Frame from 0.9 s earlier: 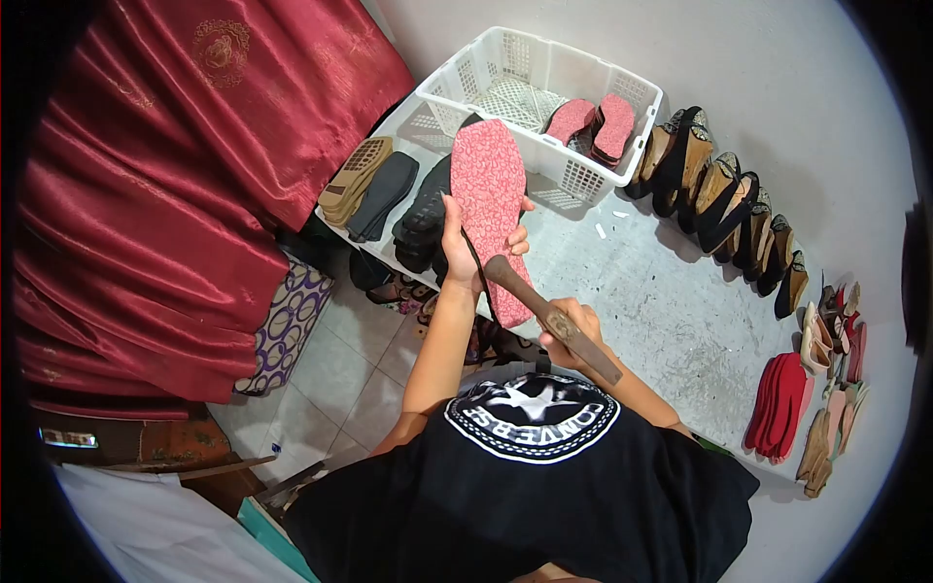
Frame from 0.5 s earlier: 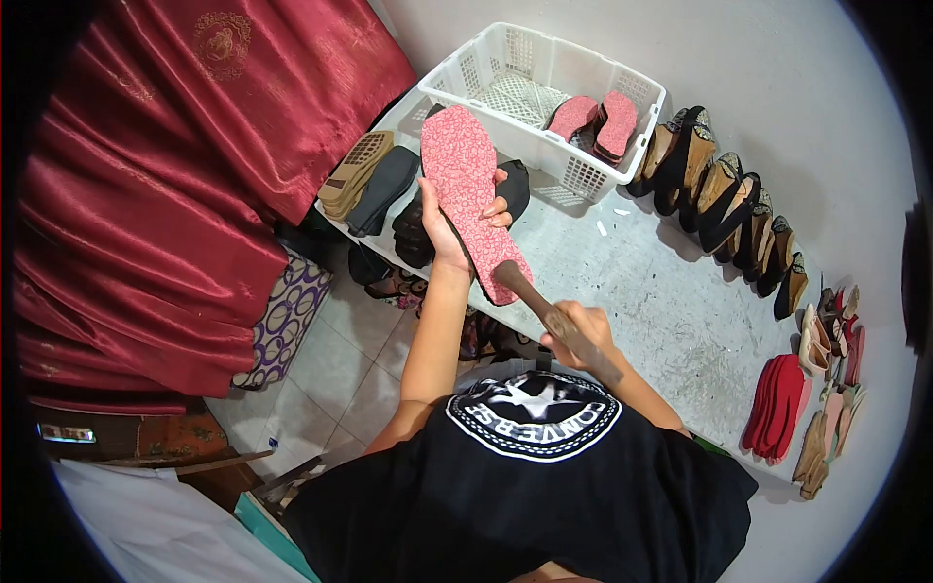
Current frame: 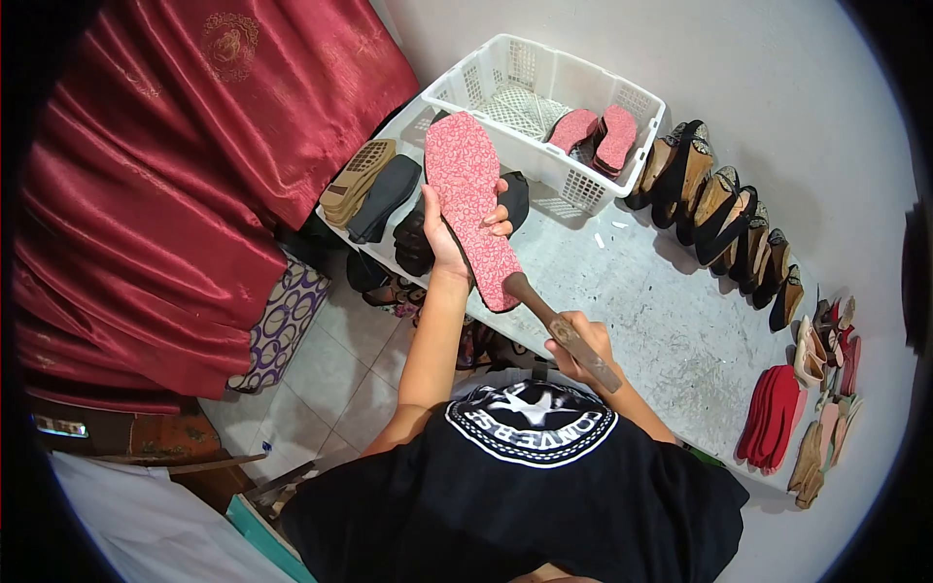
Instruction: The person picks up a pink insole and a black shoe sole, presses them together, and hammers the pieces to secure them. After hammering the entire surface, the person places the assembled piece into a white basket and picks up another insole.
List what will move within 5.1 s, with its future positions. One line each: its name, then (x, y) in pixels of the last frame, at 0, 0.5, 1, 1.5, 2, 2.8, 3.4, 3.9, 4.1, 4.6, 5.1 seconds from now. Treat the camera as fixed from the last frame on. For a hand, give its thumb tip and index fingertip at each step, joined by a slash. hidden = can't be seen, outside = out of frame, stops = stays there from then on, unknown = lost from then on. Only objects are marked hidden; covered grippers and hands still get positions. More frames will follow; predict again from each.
pink patterned insole on black sole: (472, 208) (484, 216) (511, 239) (496, 250) (497, 260) (496, 263) (492, 264) (486, 259) (483, 255) (485, 253) (479, 248)
hammer with wooden handle: (566, 335) (557, 297) (562, 256) (596, 274) (576, 270) (567, 301) (563, 307) stops
left hand: (420, 185)/(487, 170) (432, 194)/(506, 183) (463, 203)/(529, 197) (456, 217)/(516, 212) (459, 227)/(515, 221) (459, 230)/(515, 225) (454, 232)/(512, 225) (444, 224)/(500, 215) (435, 219)/(485, 208) (436, 212)/(491, 198) (434, 208)/(494, 194)
right hand: (538, 347)/(556, 329) (529, 304)/(543, 285) (538, 255)/(549, 246) (577, 239)/(576, 242) (558, 260)/(570, 254) (541, 291)/(552, 275) (535, 304)/(543, 281) (528, 294)/(536, 276) (531, 324)/(534, 278) (520, 349)/(514, 301) (521, 345)/(513, 301)

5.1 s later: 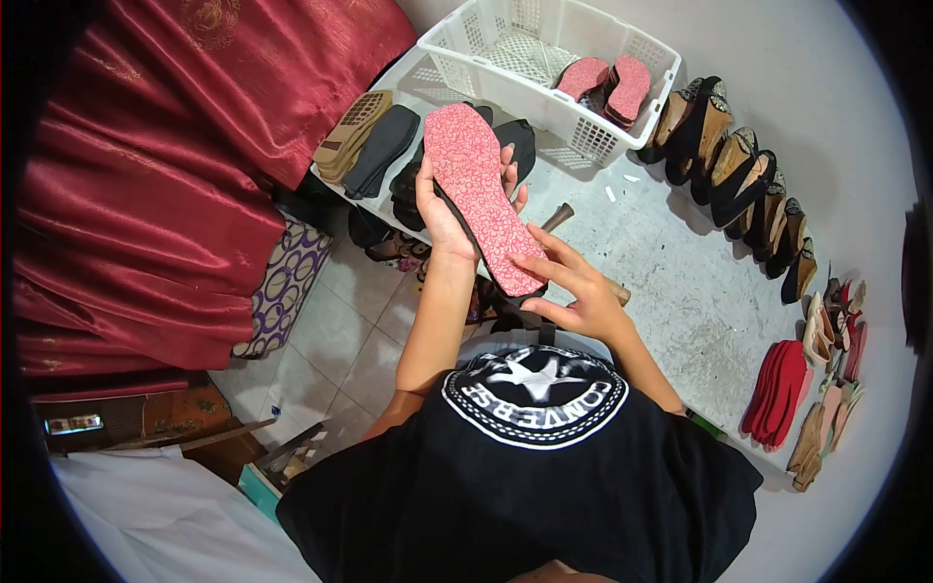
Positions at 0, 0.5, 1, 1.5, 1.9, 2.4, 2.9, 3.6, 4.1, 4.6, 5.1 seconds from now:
pink patterned insole on black sole: (480, 201) (475, 198) (479, 190) (478, 189) (514, 152) (591, 89) (589, 49) (573, 85) stops
left hand: (429, 158)/(496, 141) (426, 161)/(490, 141) (428, 154)/(489, 132) (427, 148)/(487, 125) (480, 124)/(529, 113) (590, 99)/(573, 58) (586, 50)/(581, 26) (570, 82)/(572, 69) (574, 84)/(575, 71) (583, 90)/(568, 64) (595, 83)/(569, 66)
right hand: (526, 309)/(518, 261) (517, 309)/(515, 251) (513, 302)/(511, 251) (521, 295)/(526, 242) (555, 248)/(549, 217) (603, 170)/(605, 150) (613, 100)/(630, 84) (605, 102)/(623, 88) stops

